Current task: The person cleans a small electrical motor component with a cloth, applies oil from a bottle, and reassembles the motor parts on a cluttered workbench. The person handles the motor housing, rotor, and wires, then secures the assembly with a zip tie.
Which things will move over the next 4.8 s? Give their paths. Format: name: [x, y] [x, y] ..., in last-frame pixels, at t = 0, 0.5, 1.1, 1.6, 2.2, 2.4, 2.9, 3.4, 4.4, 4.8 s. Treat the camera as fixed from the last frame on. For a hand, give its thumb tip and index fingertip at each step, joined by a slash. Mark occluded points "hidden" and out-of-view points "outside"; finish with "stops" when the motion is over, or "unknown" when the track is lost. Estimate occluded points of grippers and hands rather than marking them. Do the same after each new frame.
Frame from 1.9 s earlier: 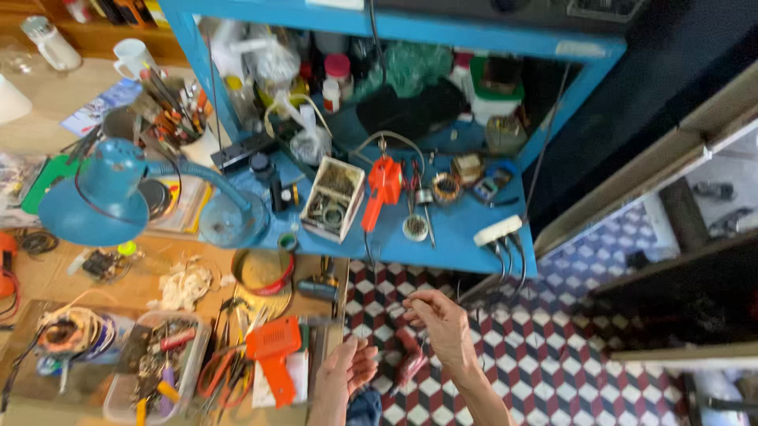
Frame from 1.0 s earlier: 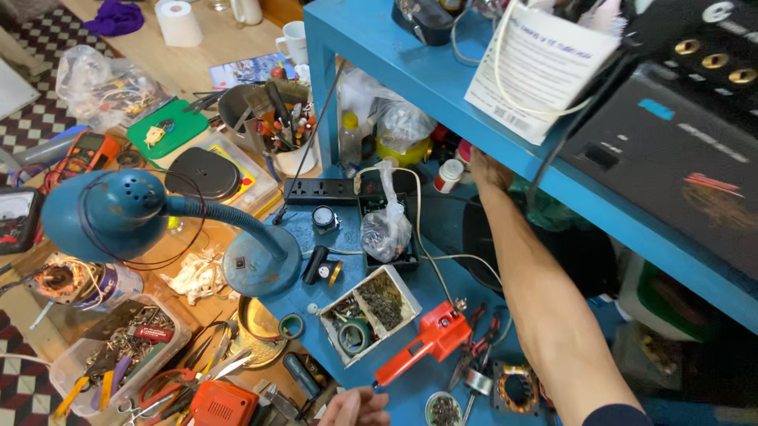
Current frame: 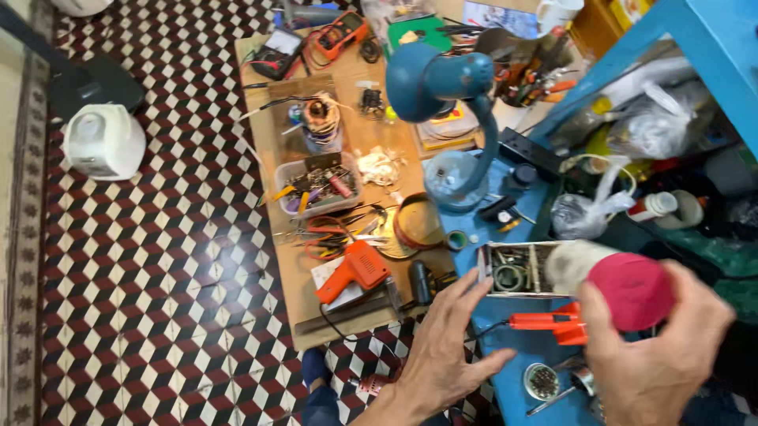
white jar with red label: [583, 270] [351, 245] [119, 221] [203, 154] [262, 93] [271, 91] [299, 98] [311, 106] [319, 107] [322, 121]
red jar lid: [630, 291] [160, 311] [91, 199] [193, 131] [339, 239] [351, 230] [366, 210] [370, 217] stops
small clear bag of whitish material: hidden hidden hidden hidden [269, 100] [278, 99] [305, 107] [313, 100] [330, 115] [335, 127]
left hand: [501, 356]/[480, 290] [249, 325]/[226, 292] [163, 255]/[153, 202] [209, 187]/[225, 149] [262, 120]/[282, 86] [269, 119]/[295, 86] [293, 128]/[318, 93] [300, 132]/[331, 103] [310, 134]/[339, 105] [308, 141]/[340, 122]
right hand: [576, 295]/[643, 270] [192, 311]/[220, 278] [113, 236]/[148, 188] [191, 162]/[219, 124] [335, 226]/[348, 253] [342, 217]/[349, 242] [350, 199]/[377, 215] [308, 103]/[317, 104] [333, 125]/[337, 127] [302, 134]/[315, 122]

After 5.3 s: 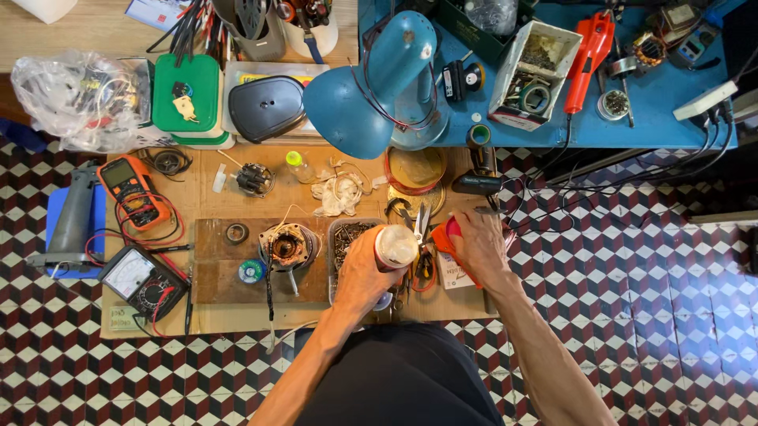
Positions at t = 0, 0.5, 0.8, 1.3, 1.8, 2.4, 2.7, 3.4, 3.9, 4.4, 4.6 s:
white jar with red label: [394, 250] [398, 251] [404, 259] [405, 312] [425, 380] [639, 418] outside outside outside outside outside
red jar lid: [455, 228] [463, 233] [465, 224] [420, 265] [450, 330] [628, 388] outside [755, 154] outside outside outside
left hand: [405, 267]/[389, 227] [411, 274]/[389, 230] [417, 284]/[393, 226] [424, 309]/[396, 240] [422, 358]/[418, 259] outside/[602, 331] [735, 367]/[674, 268] [718, 206]/[685, 126] [720, 163]/[643, 97] [732, 70]/[682, 8] [757, 32]/outside
right hand: [450, 240]/[456, 208] [457, 252]/[462, 210] [455, 234]/[475, 205] [421, 280]/[437, 250] [461, 340]/[444, 288] [596, 385]/[590, 353] [686, 314]/[682, 294] [657, 179]/[645, 149] [703, 135]/[674, 91] [740, 52]/outside outside

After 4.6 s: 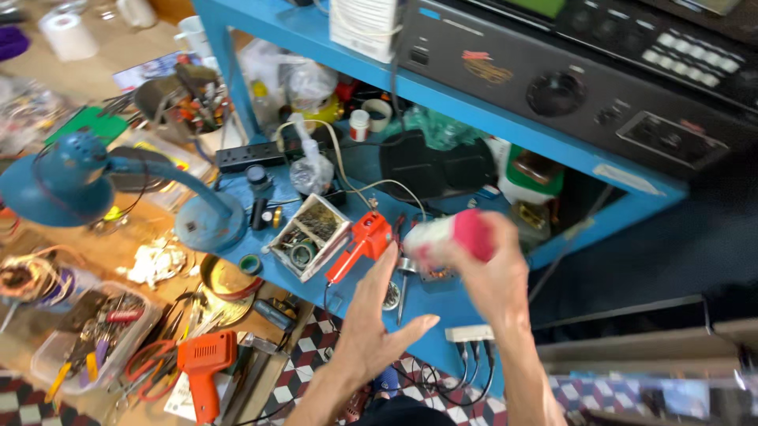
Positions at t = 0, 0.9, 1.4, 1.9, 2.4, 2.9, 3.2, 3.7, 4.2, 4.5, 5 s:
white jar with red label: [434, 244] [361, 158] stops
red jar lid: [474, 235] [362, 140] stops
green plastic bag: [441, 128] [441, 128] [441, 128] [411, 140] [442, 146] [478, 149] [481, 198] [424, 338] [356, 363] [363, 355] [376, 332]
left hand: [424, 324]/[382, 249] [376, 393]/[340, 372] [404, 367]/[389, 352] [403, 371]/[386, 358] [400, 359]/[386, 344] [419, 331]/[406, 312] [433, 304]/[396, 267] [425, 348]/[429, 309] [374, 343]/[378, 329] [364, 361]/[360, 318] [374, 368]/[370, 318]
right hand: [442, 250]/[480, 219] [373, 171]/[391, 139] [494, 170]/[491, 169] [437, 143]/[451, 138] [487, 148]/[491, 147] [539, 174]/[526, 162] [542, 248]/[529, 230] [434, 347]/[430, 322] [379, 386]/[388, 339] [399, 369]/[399, 348] [398, 335]/[392, 333]

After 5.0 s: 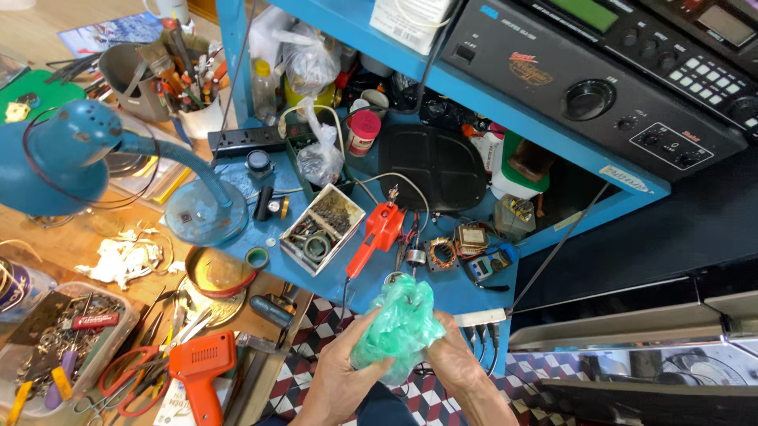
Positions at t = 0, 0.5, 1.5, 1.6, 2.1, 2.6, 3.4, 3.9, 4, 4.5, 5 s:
green plastic bag: [399, 325] [422, 249] [428, 114] [411, 104] [390, 110] stops
black oval tray: [431, 168] [431, 168] [431, 168] [431, 168] [411, 176] [447, 140] [416, 150] [425, 166] stops
left hand: [392, 361]/[384, 310] [415, 276]/[408, 263] [407, 342]/[399, 321] [399, 345]/[392, 325] [391, 312]/[381, 300] [397, 306]/[393, 295] [373, 315]/[373, 306] [349, 324]/[355, 314] [343, 323]/[350, 312] [306, 336]/[314, 325] [321, 352]/[322, 347]
right hand: [408, 326]/[400, 324] [414, 306]/[440, 247] [447, 120]/[462, 113] [432, 108]/[445, 104] [444, 200]/[435, 171] [476, 170]/[465, 149] [451, 170]/[449, 161] [432, 190]/[438, 168] [416, 196]/[421, 175] [368, 162]/[374, 129] [350, 140]/[364, 108]

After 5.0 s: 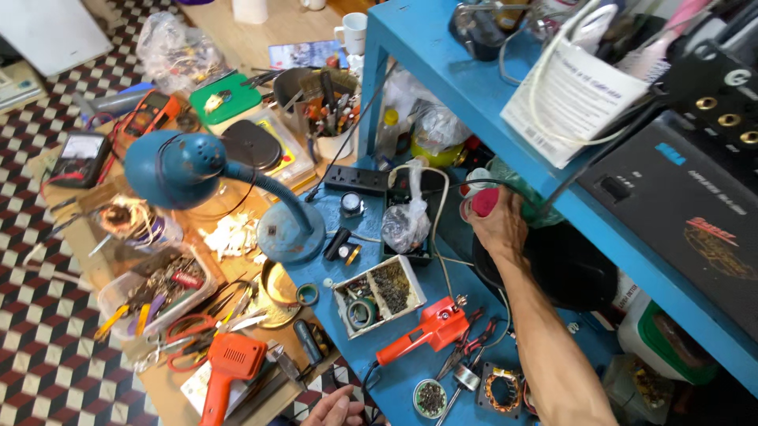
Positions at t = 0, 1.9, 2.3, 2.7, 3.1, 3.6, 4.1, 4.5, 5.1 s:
left hand: [343, 397]/[348, 391] [339, 416]/[346, 403] [285, 424]/[302, 414] [211, 415]/outside outside outside outside outside outside/[12, 352]
right hand: [467, 212]/[498, 185] [477, 191]/[485, 191] [532, 248]/[538, 250] [442, 403]/[436, 408] outside outside outside outside [19, 402]/[64, 366]

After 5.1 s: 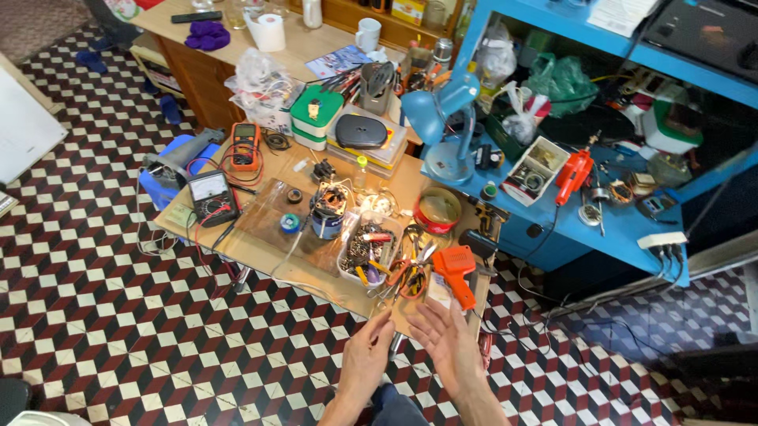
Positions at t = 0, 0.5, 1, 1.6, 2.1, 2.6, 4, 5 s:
blue gooseneck desk lamp: [436, 106] [436, 106] [454, 105] [457, 99] [454, 99] [442, 111] stops
small motor rotor with shaft: [322, 172] [322, 172] [322, 172] [322, 172] [322, 172] [322, 172] [322, 172] [312, 155]
left hand: [390, 326]/[388, 313] [414, 179]/[408, 159] [458, 109]/[444, 66] [463, 90]/[473, 64] [461, 92]/[470, 62] [399, 68]/[400, 59] [292, 188]/[295, 186] [304, 162]/[314, 145]
right hand: [459, 302]/[428, 299] [439, 207]/[446, 202] [427, 178]/[440, 163] [441, 170]/[451, 157] [446, 171]/[461, 155] [432, 222]/[433, 233] [325, 239]/[350, 237] [333, 258]/[357, 265]

